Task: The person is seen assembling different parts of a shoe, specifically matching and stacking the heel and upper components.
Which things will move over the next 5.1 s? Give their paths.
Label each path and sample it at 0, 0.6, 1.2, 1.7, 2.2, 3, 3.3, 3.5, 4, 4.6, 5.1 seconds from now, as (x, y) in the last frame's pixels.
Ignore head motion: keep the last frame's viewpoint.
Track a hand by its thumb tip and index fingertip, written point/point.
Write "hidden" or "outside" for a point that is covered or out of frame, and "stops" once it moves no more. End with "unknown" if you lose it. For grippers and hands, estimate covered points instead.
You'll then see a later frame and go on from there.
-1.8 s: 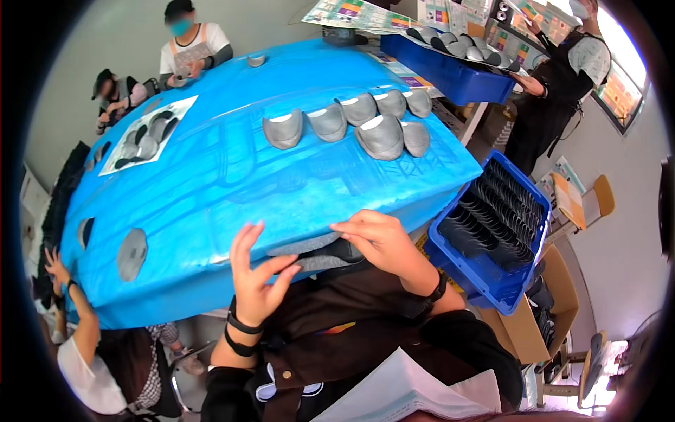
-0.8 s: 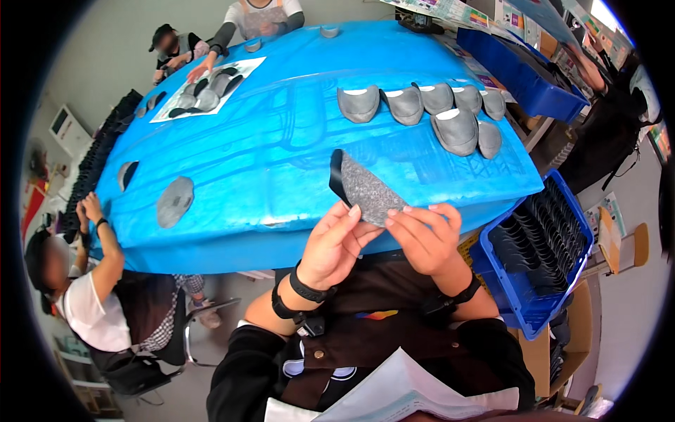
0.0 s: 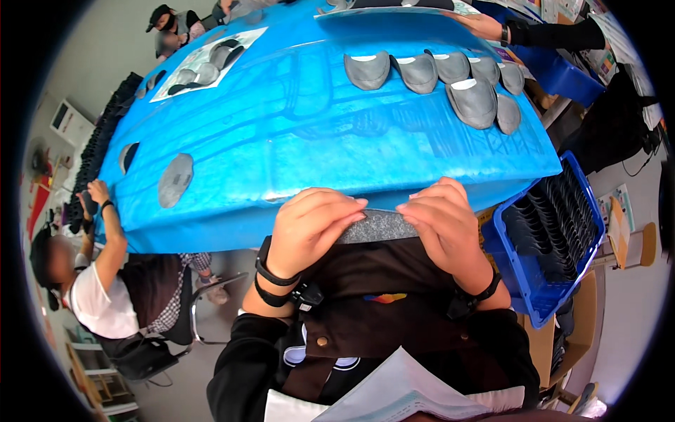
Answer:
grey felt heel insert with black lining: (380, 225) (368, 203) (377, 212) (376, 212) (374, 194) (483, 203) (542, 189) (546, 198) (513, 199) (402, 114) (451, 108)
grey curved heel piece with white tab: (472, 103) (472, 103) (472, 103) (472, 103) (472, 103) (472, 103) (472, 103) (469, 106) (384, 133) (354, 153) (328, 165)
grey curved heel piece with white tab: (417, 73) (417, 73) (417, 73) (417, 73) (417, 73) (417, 73) (417, 73) (417, 73) (395, 75) stops
grey curved heel piece with white tab: (450, 66) (450, 66) (450, 66) (450, 66) (450, 66) (450, 66) (450, 66) (450, 66) (427, 92) (406, 107) (406, 107)
left hand: (357, 212)/(359, 200) (318, 195)/(312, 189) (327, 203)/(324, 194) (331, 201)/(329, 190) (329, 183)/(330, 178) (472, 188)/(487, 183) (452, 79)/(449, 83) (445, 94)/(443, 98) (359, 101)/(367, 104) (324, 124)/(339, 115) (305, 118)/(316, 104)
right hand: (411, 216)/(407, 206) (431, 196)/(426, 165) (435, 206)/(436, 188) (436, 201)/(443, 193) (476, 191)/(475, 144) (497, 199)/(503, 188) (563, 211)/(569, 207) (568, 221)/(575, 216) (545, 207)/(552, 204) (426, 110)/(421, 106) (476, 116)/(469, 111)

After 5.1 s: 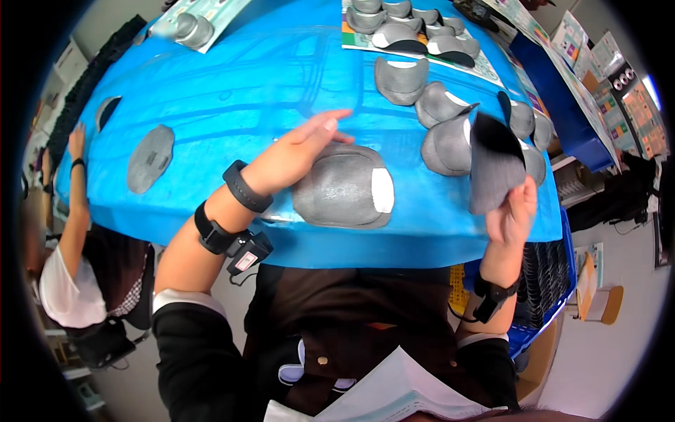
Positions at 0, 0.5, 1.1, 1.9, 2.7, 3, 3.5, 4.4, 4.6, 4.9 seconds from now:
grey felt heel insert with black lining: (495, 164) (359, 191) (343, 198) (337, 191) (336, 190) (334, 192) (332, 192) (340, 184) (357, 187) (355, 187)
grey curved heel piece with white tab: (344, 187) (348, 172) stops
left hand: (334, 128)/(346, 109) (326, 227)/(317, 129) (304, 237)/(298, 177) (305, 228)/(301, 186) (303, 225)/(300, 185) (301, 228)/(299, 188) (292, 225)/(292, 218) (316, 194)/(317, 185) (307, 194)/(308, 185) (305, 194)/(302, 187)
right hand: (517, 181)/(512, 173) (419, 175)/(421, 168) (383, 196)/(376, 181) (386, 193)/(378, 174) (385, 191)/(375, 171) (382, 194)/(373, 174) (383, 191)/(372, 174) (368, 221)/(357, 170) (441, 169)/(460, 136) (412, 184)/(417, 178)

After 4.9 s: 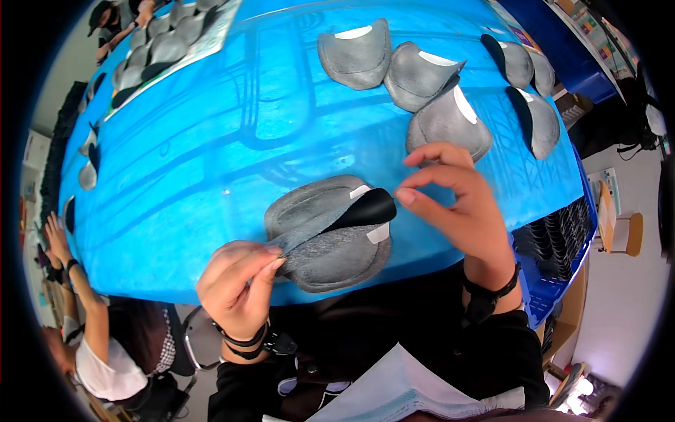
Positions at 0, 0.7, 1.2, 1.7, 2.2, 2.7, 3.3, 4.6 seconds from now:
grey felt heel insert with black lining: (333, 226) (335, 232) (336, 234) (183, 276) (347, 309) (367, 306) (378, 313) (397, 385)
grey curved heel piece with white tab: (330, 245) (330, 245) (329, 240) (238, 297) (379, 329) (378, 287) (381, 280) (395, 344)
left hand: (276, 254)/(269, 252) (286, 255)/(282, 244) (285, 253)/(280, 249) (215, 295)/(230, 253) (288, 316)/(282, 301) (359, 330)/(349, 306) (371, 340)/(363, 307) (366, 363)/(387, 350)
right hand: (405, 199)/(409, 189) (403, 202)/(402, 201) (407, 181)/(417, 180) (432, 232)/(440, 217) (487, 358)/(461, 323) (414, 272)/(399, 245) (400, 283)/(399, 258) (431, 345)/(413, 338)

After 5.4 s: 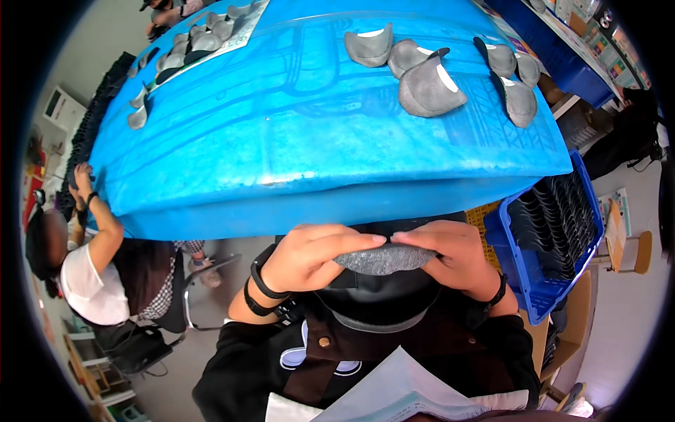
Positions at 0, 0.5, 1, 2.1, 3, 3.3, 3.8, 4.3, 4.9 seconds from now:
grey felt heel insert with black lining: (380, 283) (386, 294) (393, 286) (393, 263) (393, 224) (386, 225) (386, 209) (390, 252) (390, 267)
grey curved heel piece with white tab: (380, 322) (385, 325) (388, 315) (397, 227) (393, 191) (381, 249) (385, 174) (392, 210) (392, 222)
left hand: (342, 248)/(375, 233) (357, 264)/(380, 248) (366, 259)/(378, 248) (344, 228)/(309, 212) (345, 209)/(323, 176) (375, 213)/(369, 162) (359, 197)/(352, 171) (343, 218)/(338, 208) (363, 231)/(380, 204)
right hand: (416, 249)/(397, 230) (410, 257)/(401, 245) (398, 253)/(395, 248) (442, 218)/(471, 160) (431, 204)/(464, 163) (408, 208)/(403, 181) (419, 197)/(444, 148) (433, 217)/(432, 202) (426, 239)/(409, 211)

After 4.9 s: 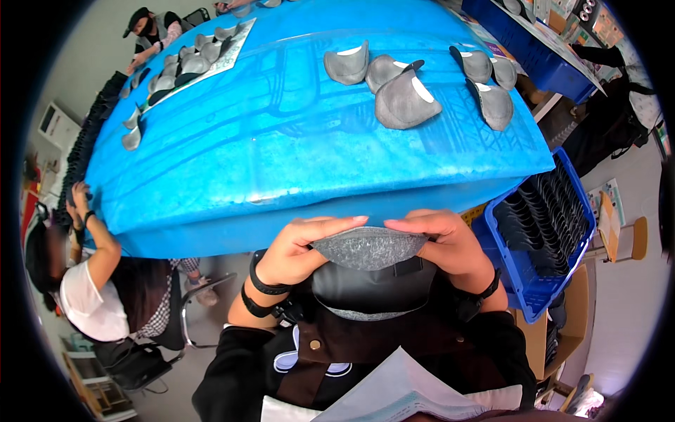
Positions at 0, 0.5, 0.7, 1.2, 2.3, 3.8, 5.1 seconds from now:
grey felt heel insert with black lining: (371, 274) (372, 287) (372, 291) (371, 301) (374, 267) hidden hidden
grey curved heel piece with white tab: (371, 232) (372, 252) (374, 257) (375, 268) (374, 232) (378, 244) (530, 271)
left hand: (344, 242)/(359, 216) (338, 254)/(359, 235) (341, 260)/(356, 243) (347, 273)/(358, 258) (338, 233)/(328, 229) (328, 214)/(321, 205) (484, 220)/(486, 202)
right hand: (406, 246)/(386, 221) (407, 255)/(386, 240) (408, 261)/(389, 246) (397, 271)/(386, 259) (408, 231)/(406, 221) (405, 219)/(401, 203) (548, 265)/(548, 264)

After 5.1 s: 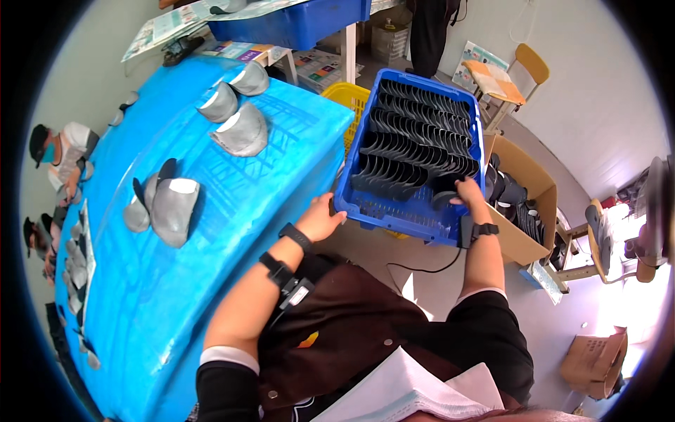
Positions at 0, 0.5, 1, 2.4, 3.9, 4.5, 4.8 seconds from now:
grey curved heel piece with white tab: (445, 196) (434, 188) (423, 184) hidden hidden hidden hidden
grey curved heel piece with white tab: (154, 187) (154, 187) (154, 187) (154, 187) (161, 185) (188, 125) (201, 122)
left hand: (344, 213)/(335, 195) (347, 207)/(338, 194) (346, 204)/(343, 192) (297, 297)/(305, 263) (138, 360)/(138, 354) stops
right hand: (456, 177)/(458, 174) (432, 184)/(432, 180) (425, 175)/(419, 175) (448, 168)/(448, 157) (176, 144)/(185, 152) (191, 88)/(201, 93) (206, 89)/(221, 88)

